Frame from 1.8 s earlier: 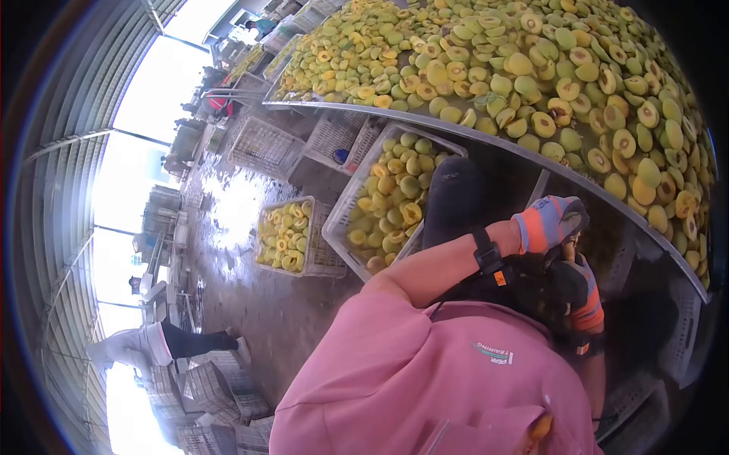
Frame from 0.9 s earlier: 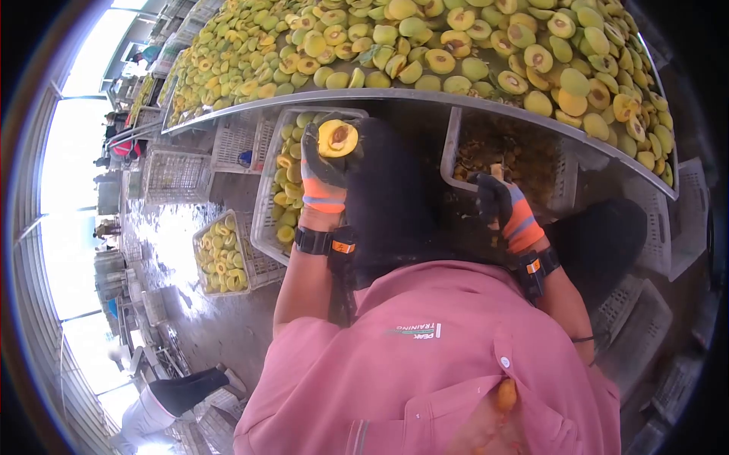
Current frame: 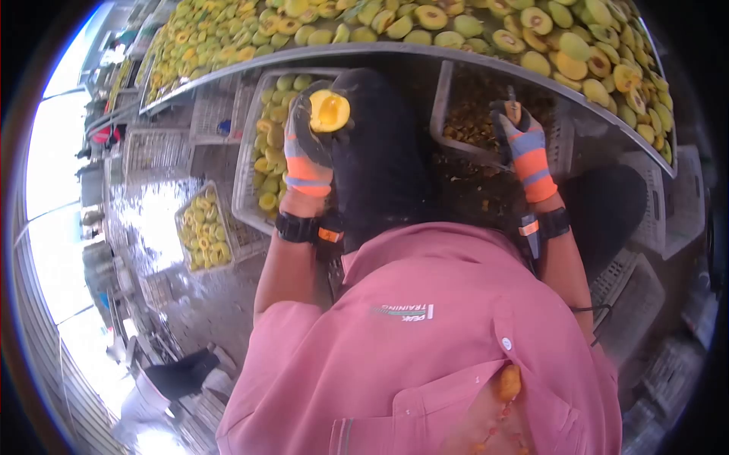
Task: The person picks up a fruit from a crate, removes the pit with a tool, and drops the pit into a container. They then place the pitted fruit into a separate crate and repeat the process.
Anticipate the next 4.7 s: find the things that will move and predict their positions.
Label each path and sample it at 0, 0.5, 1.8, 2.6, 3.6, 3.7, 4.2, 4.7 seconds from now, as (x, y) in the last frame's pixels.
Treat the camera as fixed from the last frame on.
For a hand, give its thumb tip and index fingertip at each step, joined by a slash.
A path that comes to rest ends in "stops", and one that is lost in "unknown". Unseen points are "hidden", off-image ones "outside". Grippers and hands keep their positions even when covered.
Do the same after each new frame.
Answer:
wooden-handled pitting tool: (513, 109) (489, 123) (493, 136) (491, 139) (466, 124) (455, 118) (517, 78) (562, 76)
yellow-green peach half: hidden hidden hidden (293, 166) (290, 142) (304, 119) (486, 48) (553, 67)
left hand: (318, 108)/(328, 91) (264, 214)/(260, 209) (296, 227)/(288, 206) (299, 174)/(291, 172) (284, 147)/(289, 140) (296, 121)/(301, 114) (484, 36)/(474, 25) (544, 76)/(579, 67)
right hand: (495, 115)/(496, 106) (476, 132)/(480, 132) (478, 144)/(482, 143) (477, 146)/(487, 143) (453, 135)/(455, 128) (443, 132)/(445, 120) (514, 98)/(525, 69) (568, 98)/(574, 65)

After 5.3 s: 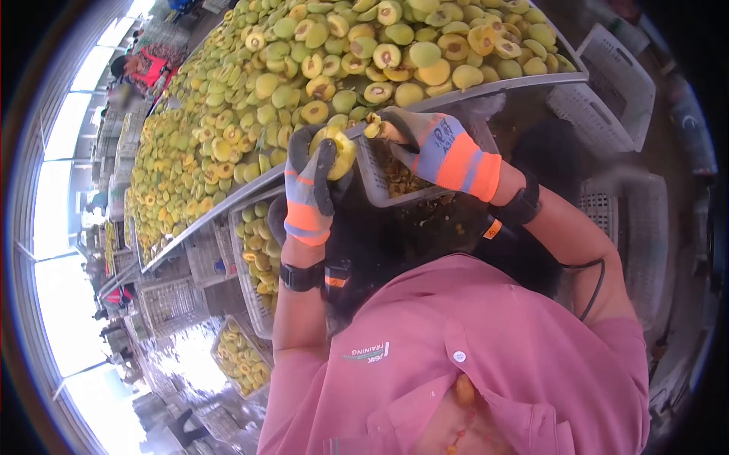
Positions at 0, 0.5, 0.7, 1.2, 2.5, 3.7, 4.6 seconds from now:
wooden-handled pitting tool: (385, 130) (420, 168) (420, 180) (389, 172) (412, 149) (407, 153) (437, 126)
yellow-green peach half: (335, 152) (249, 269) hidden hidden hidden hidden hidden
green peach half with pale flesh: hidden hidden hidden hidden (328, 105) (385, 138) (410, 132)
left hand: (333, 148)/(328, 131) (253, 269)/(243, 262) (264, 304)/(261, 302) (258, 258)/(258, 252) (315, 102)/(329, 95) (383, 123)/(383, 136) (406, 131)/(411, 114)
right hand: (393, 149)/(395, 121) (423, 180)/(418, 165) (422, 193)/(416, 179) (394, 186)/(389, 195) (407, 164)/(404, 160) (407, 168)/(411, 163) (422, 134)/(417, 139)

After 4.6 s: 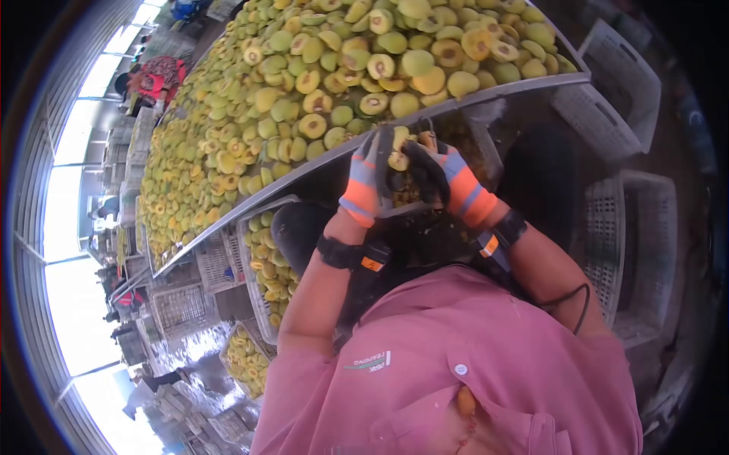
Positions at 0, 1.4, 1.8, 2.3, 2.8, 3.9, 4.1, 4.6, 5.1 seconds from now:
wooden-handled pitting tool: (427, 140) (409, 181) (410, 183) (414, 195) (411, 203) (415, 177) (416, 178) (404, 192) (413, 189)
green peach half with pale flesh: (399, 148) (389, 173) (384, 168) (396, 179) (400, 193) (287, 219) (259, 257) hidden hidden
left hand: (395, 148)/(399, 129) (393, 171)/(390, 146) (392, 158)/(400, 146) (402, 175)/(411, 162) (401, 178)/(409, 176) (261, 218)/(282, 202) (251, 261)/(256, 248) (297, 315)/(285, 307) (298, 278)/(294, 269)
right hand: (411, 150)/(407, 154) (413, 205)/(416, 209) (407, 209)/(409, 212) (416, 221)/(414, 225) (409, 215)/(409, 228) (399, 186)/(407, 196) (404, 185)/(411, 196) (395, 201)/(406, 209) (401, 197)/(412, 208)

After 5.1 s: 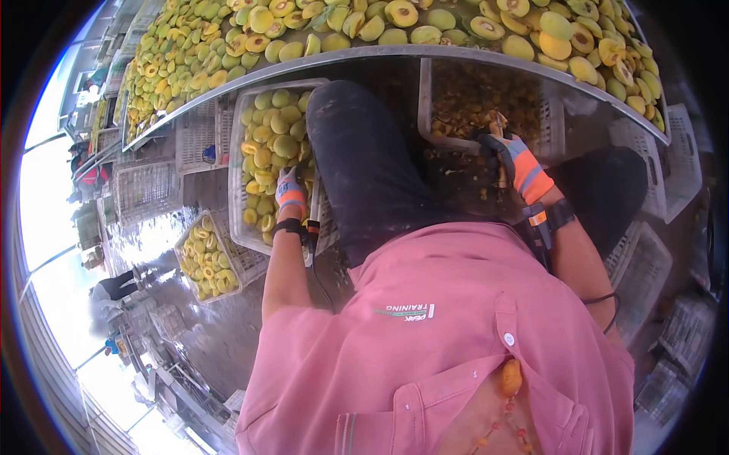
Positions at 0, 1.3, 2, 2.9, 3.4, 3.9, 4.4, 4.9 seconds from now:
wooden-handled pitting tool: (497, 131) (490, 127) (484, 144) (476, 153) (475, 150) stops
green peach half: hidden hidden hidden hidden (280, 119) (229, 135) hidden hidden
left hand: (299, 176)/(296, 164) (309, 173)/(289, 166) (287, 163)/(283, 166) (257, 191)/(240, 193) (289, 121)/(267, 120) (239, 131)/(227, 135) (262, 125)/(239, 120) (273, 126)/(253, 120)
right hand: (481, 133)/(485, 150) (480, 135)/(483, 131) (486, 143)/(479, 144) (476, 151)/(467, 161) (469, 149)/(462, 161) (467, 152)/(464, 159) (461, 155)/(461, 160) (462, 159)/(466, 161)

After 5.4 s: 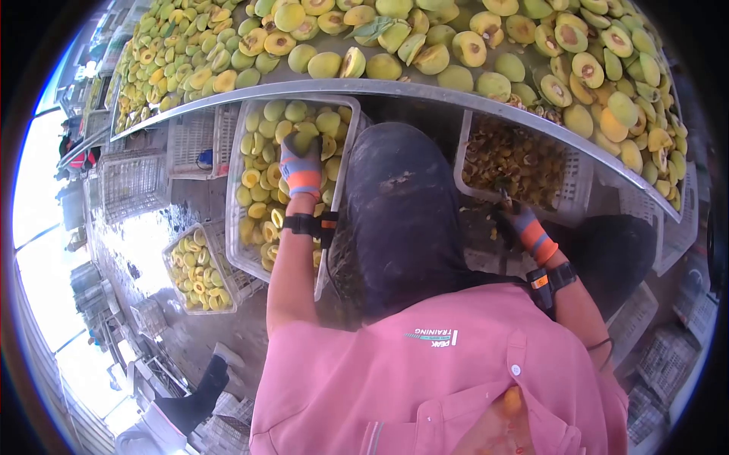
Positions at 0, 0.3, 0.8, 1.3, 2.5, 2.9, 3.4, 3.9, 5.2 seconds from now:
wooden-handled pitting tool: (506, 200) (506, 201) (506, 200) (505, 200) (533, 195) (578, 189) (582, 199) (568, 197) (567, 195)
peach half with orange-yellow flesh: (468, 48) (468, 48) (468, 48) (468, 48) (468, 48) (518, 51) (539, 148) (547, 162) (549, 163)
left hand: (322, 139)/(301, 133) (330, 106)/(306, 96) (288, 153)/(269, 151) (268, 208)/(263, 201) (508, 33)/(472, 2) (558, 73)/(536, 39) (572, 165)/(577, 144) (591, 176)/(586, 166) (584, 169)/(582, 165)
right hand: (495, 212)/(496, 212) (496, 211)/(496, 212) (495, 212)/(495, 209) (495, 212)/(498, 210) (528, 206)/(525, 196) (571, 199)/(563, 188) (573, 209)/(564, 203) (562, 217)/(556, 205) (560, 213)/(553, 206)

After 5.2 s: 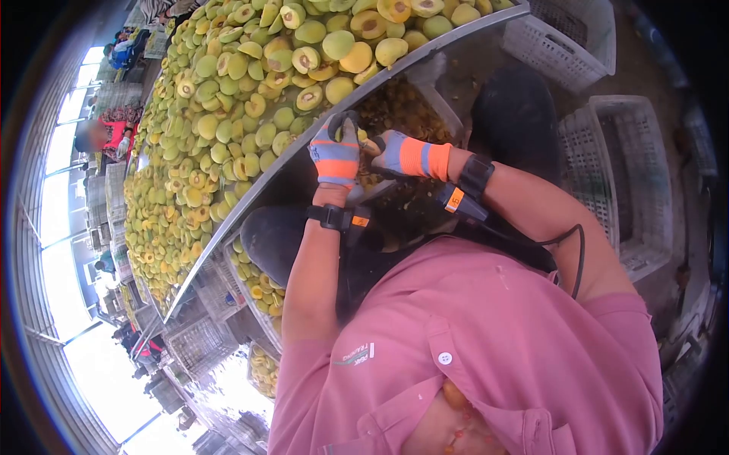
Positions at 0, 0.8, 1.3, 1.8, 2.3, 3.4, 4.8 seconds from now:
wooden-handled pitting tool: (369, 147) (370, 145) (370, 126) (364, 122) (373, 125) (376, 122) (377, 170)
peach half with orange-yellow flesh: (358, 136) (336, 135) (315, 118) (316, 120) (312, 124) (287, 140) hidden
left hand: (349, 122)/(351, 119) (309, 121)/(323, 114) (317, 110)/(308, 104) (336, 116)/(320, 106) (323, 112)/(312, 103) (308, 147)/(279, 128) (278, 321)/(276, 319)
right hand: (370, 165)/(375, 163) (381, 158)/(379, 150) (376, 143)/(376, 132) (381, 138)/(372, 113) (377, 145)/(370, 128) (380, 137)/(382, 122) (376, 184)/(374, 171)

